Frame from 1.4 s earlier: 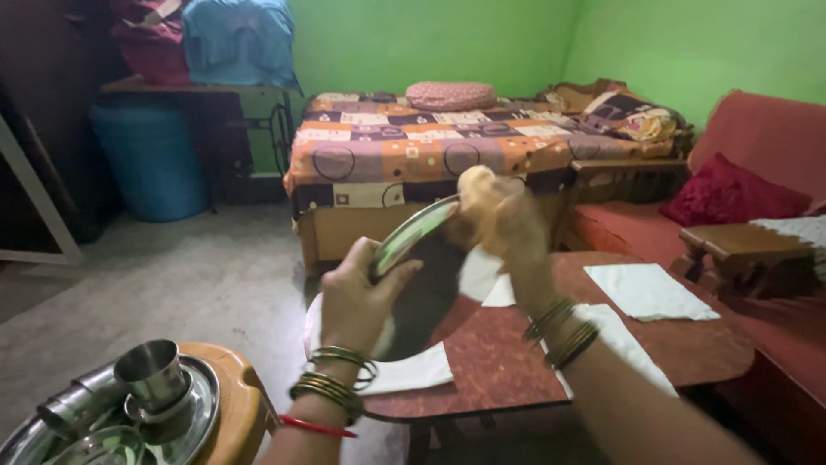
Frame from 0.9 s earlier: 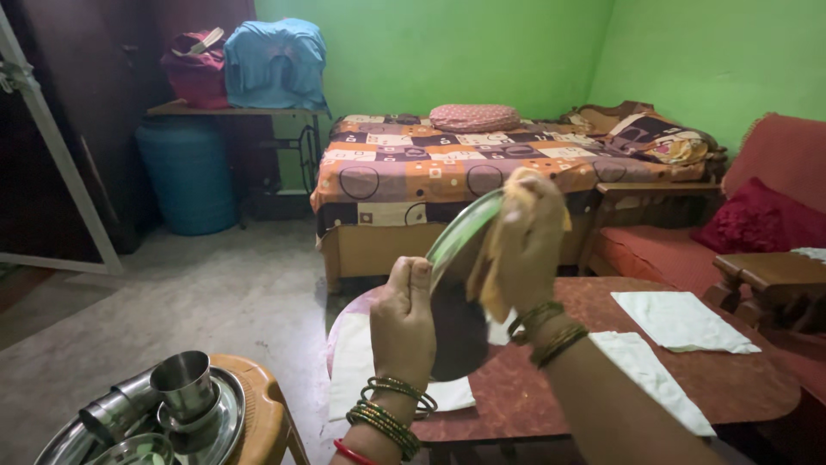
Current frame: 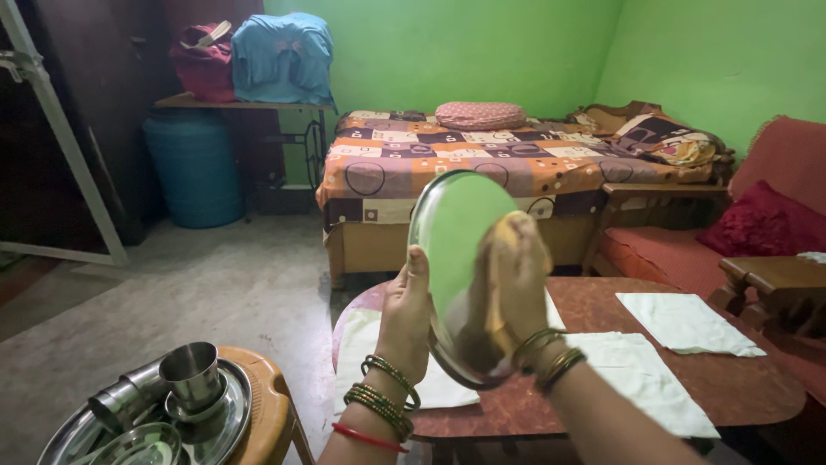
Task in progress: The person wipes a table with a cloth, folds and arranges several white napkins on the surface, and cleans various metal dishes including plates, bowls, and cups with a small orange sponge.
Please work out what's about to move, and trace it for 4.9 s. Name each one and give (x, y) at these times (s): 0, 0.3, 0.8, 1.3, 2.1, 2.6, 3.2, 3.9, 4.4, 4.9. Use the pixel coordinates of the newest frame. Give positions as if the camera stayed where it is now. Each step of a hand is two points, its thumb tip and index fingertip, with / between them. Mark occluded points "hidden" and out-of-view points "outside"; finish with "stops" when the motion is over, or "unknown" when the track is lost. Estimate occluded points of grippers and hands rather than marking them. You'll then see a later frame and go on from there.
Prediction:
round steel plate with red sticker: (467, 278) (466, 277) (460, 231) (458, 243) (436, 251) (427, 258) (441, 278) (440, 295) (419, 302) (445, 296)
small orange cloth: (503, 271) (457, 257) (499, 275) (473, 327) (482, 340) (484, 359) (474, 370) (415, 249) (414, 267) (384, 259)
left hand: (418, 250)/(452, 255) (396, 260)/(435, 263) (426, 238)/(445, 254) (477, 293)/(484, 253) (404, 285)/(375, 279) (441, 311)/(445, 293) (469, 361)/(463, 333) (408, 288)/(413, 249) (453, 310)/(457, 287) (385, 279)/(381, 273)
right hand: (503, 239)/(512, 216) (439, 256)/(444, 221) (509, 231)/(507, 223) (478, 264)/(454, 251) (497, 285)/(478, 281) (487, 293)/(488, 289) (521, 299)/(506, 294) (523, 307)/(509, 304) (508, 308)/(488, 303) (530, 306)/(514, 304)

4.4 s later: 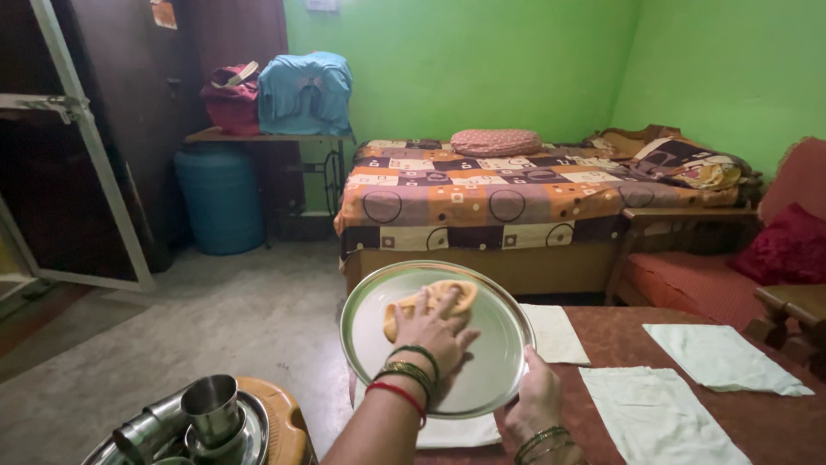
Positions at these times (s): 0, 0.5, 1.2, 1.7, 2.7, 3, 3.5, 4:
round steel plate with red sticker: (438, 338) (463, 332) (599, 357) (704, 402) (717, 337) (715, 346) stops
small orange cloth: (432, 305) (401, 294) (560, 340) (606, 374) (647, 373) (641, 383) stops
left hand: (473, 350)/(476, 324) (403, 315)/(399, 308) (564, 375)/(568, 369) (610, 392)/(606, 369) (646, 398)/(639, 370) (642, 408)/(634, 378) stops
right hand: (529, 345)/(509, 340) (552, 344)/(535, 342) (678, 400)/(665, 393) (778, 447)/(760, 450) (767, 375)/(752, 364) (751, 365)/(744, 359) (759, 380)/(761, 376) (737, 384)/(755, 382)

